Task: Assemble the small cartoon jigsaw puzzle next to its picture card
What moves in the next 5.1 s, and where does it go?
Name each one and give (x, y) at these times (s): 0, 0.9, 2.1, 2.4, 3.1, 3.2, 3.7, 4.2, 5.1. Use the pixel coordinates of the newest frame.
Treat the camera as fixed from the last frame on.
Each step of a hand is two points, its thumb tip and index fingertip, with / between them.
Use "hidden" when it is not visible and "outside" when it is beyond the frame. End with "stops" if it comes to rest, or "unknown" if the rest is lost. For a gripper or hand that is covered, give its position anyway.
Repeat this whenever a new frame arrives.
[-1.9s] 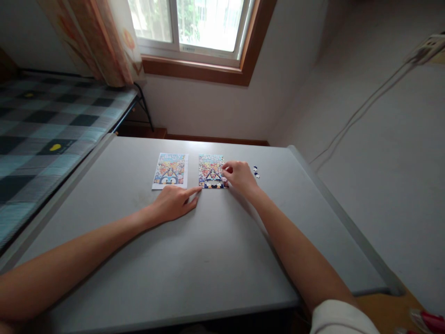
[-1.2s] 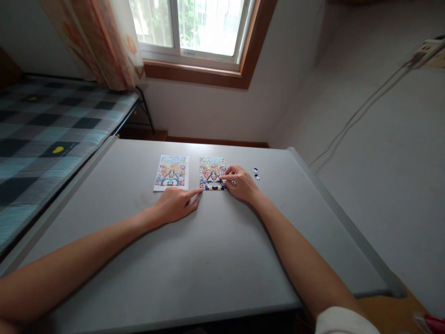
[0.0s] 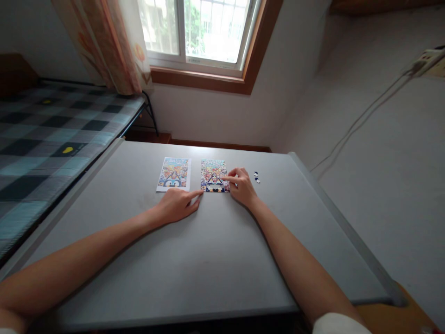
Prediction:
light blue jigsaw piece: hidden hidden (235, 185) (235, 185) (236, 183) (236, 183) (227, 176) (216, 183) (215, 185)
right hand: (230, 180)/(219, 179) (220, 181)/(215, 173) (234, 185)/(236, 184) (235, 185)/(236, 184) (235, 185)/(237, 183) (235, 185)/(237, 183) (226, 179)/(225, 176) (218, 184)/(214, 183) (216, 186)/(212, 184)

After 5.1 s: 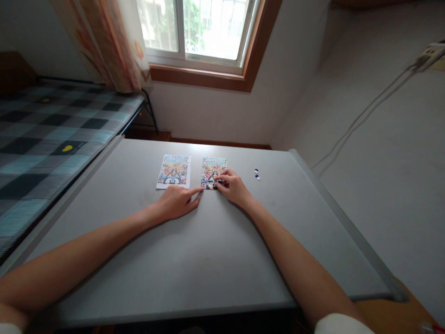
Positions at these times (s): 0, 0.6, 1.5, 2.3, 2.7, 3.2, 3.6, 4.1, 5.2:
dark blue and white jigsaw piece: (258, 177) (258, 177) (258, 177) (258, 177) (257, 176) (241, 173) (230, 177) stops
right hand: (216, 184)/(212, 181) (222, 182)/(214, 185) (220, 184)/(214, 187) (261, 167)/(260, 167) (259, 178)/(259, 178) (242, 175)/(241, 172) (231, 179)/(229, 178) (230, 179)/(226, 178) (233, 180)/(227, 173)

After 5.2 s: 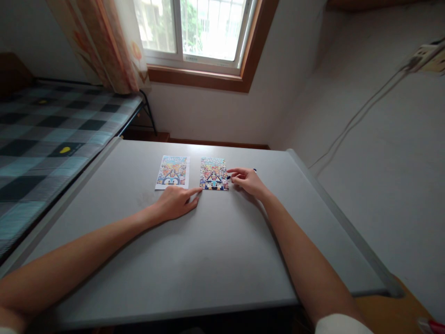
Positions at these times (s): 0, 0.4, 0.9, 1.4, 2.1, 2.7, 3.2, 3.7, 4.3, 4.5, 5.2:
dark blue and white jigsaw piece: (229, 176) (230, 175) (230, 176) (229, 174) (217, 178) (208, 183) stops
right hand: (232, 179)/(226, 173) (234, 179)/(226, 175) (234, 179)/(227, 174) (232, 177)/(225, 172) (219, 177)/(215, 178) (211, 182)/(206, 184) (210, 183)/(205, 184) (208, 184)/(204, 185) (210, 186)/(206, 182) (212, 185)/(209, 182) (211, 185)/(209, 185)

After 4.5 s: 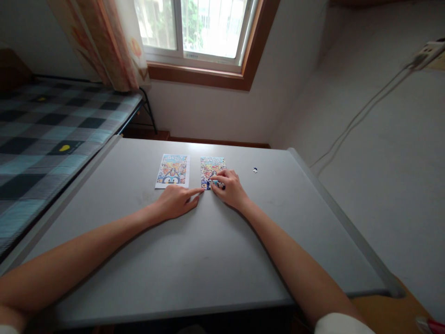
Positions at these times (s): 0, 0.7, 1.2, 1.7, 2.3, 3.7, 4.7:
dark blue and white jigsaw piece: (209, 182) (210, 182) (211, 182) (210, 183) (209, 183) (220, 176) (228, 173)
right hand: (212, 184)/(209, 181) (212, 184)/(210, 183) (215, 181)/(212, 181) (216, 184)/(213, 181) (209, 186)/(212, 182) (219, 175)/(219, 173) (227, 169)/(227, 169)

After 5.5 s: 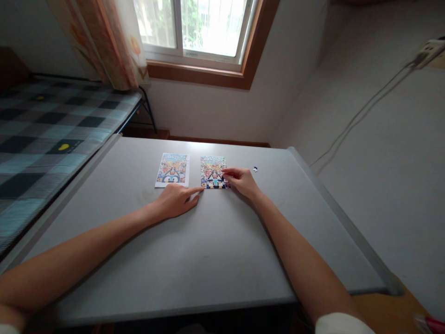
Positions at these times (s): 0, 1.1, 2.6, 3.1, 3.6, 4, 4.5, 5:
right hand: (223, 176)/(220, 173) (221, 181)/(217, 181) (223, 179)/(224, 180) (225, 180)/(223, 181) (225, 181)/(223, 183) stops

